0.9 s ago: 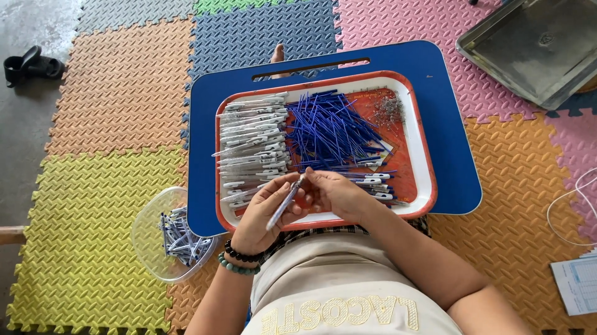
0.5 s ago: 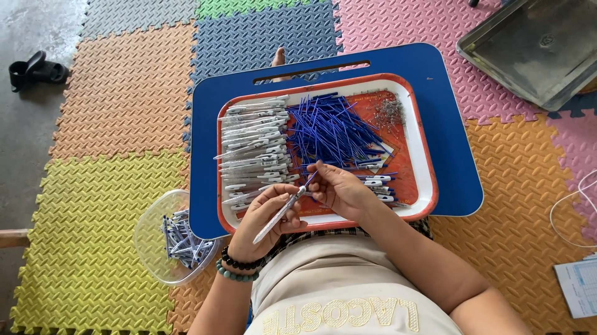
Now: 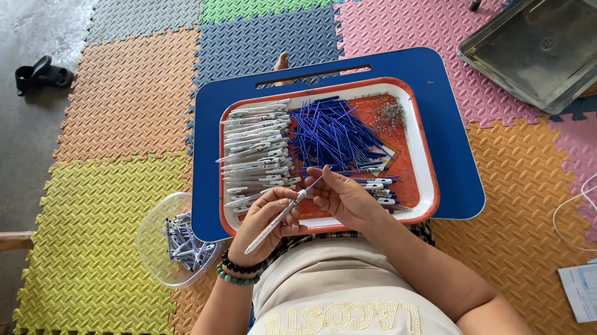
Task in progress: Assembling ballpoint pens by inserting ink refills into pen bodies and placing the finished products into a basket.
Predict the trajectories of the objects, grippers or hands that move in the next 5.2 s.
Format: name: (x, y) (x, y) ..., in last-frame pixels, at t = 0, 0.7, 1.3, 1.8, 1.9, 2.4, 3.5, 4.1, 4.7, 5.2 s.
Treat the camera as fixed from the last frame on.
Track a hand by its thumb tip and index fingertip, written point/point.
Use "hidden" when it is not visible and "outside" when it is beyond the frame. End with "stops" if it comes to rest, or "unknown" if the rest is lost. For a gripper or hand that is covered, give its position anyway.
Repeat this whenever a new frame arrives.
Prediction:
white translucent pen barrel: (275, 221) (263, 191) hidden hidden hidden hidden hidden hidden hidden hidden
blue ink refill: (316, 181) (428, 103) (427, 98) (431, 109) (430, 108) (356, 166) (343, 204) hidden hidden hidden
white translucent pen barrel: hidden (338, 202) (338, 202) (342, 203) (340, 203) (313, 199) (313, 197) (309, 205) (308, 217) (305, 216)
short blue pen part: hidden hidden hidden hidden hidden hidden hidden hidden (333, 148) (321, 179)
left hand: (282, 199)/(292, 193) (255, 190)/(262, 183) (276, 191)/(279, 185) (343, 203)/(350, 201) (339, 203)/(344, 201) (308, 199)/(306, 175) (312, 199)/(301, 172) (306, 199)/(301, 176) (309, 213)/(311, 191) (301, 203)/(305, 186)
right hand: (326, 171)/(311, 169) (415, 103)/(418, 103) (421, 97)/(414, 101) (422, 110)/(413, 114) (421, 110)/(413, 115) (332, 183)/(335, 176) (314, 199)/(320, 200) (329, 169)/(344, 123) (342, 129)/(335, 136) (319, 163)/(306, 173)

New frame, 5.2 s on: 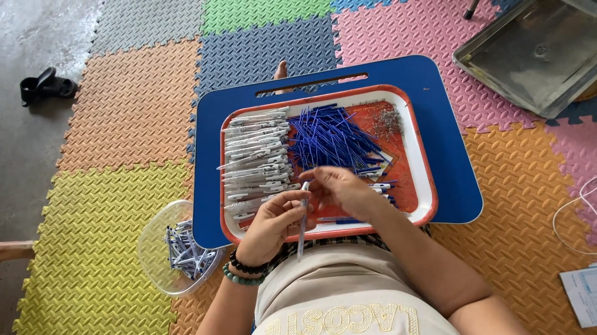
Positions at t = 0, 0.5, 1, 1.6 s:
white translucent pen barrel: (303, 219) (289, 234) (276, 224) (243, 195)
blue ink refill: hidden (314, 189) (316, 184) (351, 160)
short blue pen part: (317, 181) (308, 208) stops
left hand: (299, 206)/(303, 189) (290, 213)/(298, 205) (284, 205)/(290, 205) (246, 192)/(236, 172)
right hand: (317, 166)/(304, 176) (324, 176)/(315, 176) (322, 177)/(315, 180) (365, 146)/(359, 151)

